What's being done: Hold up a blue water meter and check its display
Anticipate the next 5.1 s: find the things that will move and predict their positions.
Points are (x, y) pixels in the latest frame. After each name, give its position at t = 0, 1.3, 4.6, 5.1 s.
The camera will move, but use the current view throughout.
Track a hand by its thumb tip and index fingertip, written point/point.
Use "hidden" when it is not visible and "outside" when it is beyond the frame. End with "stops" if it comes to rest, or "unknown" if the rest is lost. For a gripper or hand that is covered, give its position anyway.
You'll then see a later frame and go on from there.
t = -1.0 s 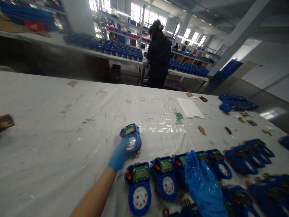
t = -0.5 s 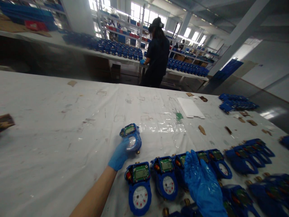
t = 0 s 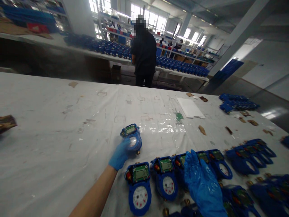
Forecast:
left hand: (131, 140)/(131, 135) (134, 138)/(135, 135) (136, 136)/(138, 134) (136, 134)/(138, 134)

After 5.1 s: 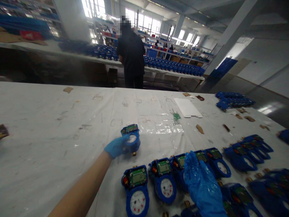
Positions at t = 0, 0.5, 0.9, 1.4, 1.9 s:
right hand: (194, 173)/(186, 162) (190, 170)/(185, 156) (195, 176)/(184, 164) (195, 173)/(187, 162) unknown

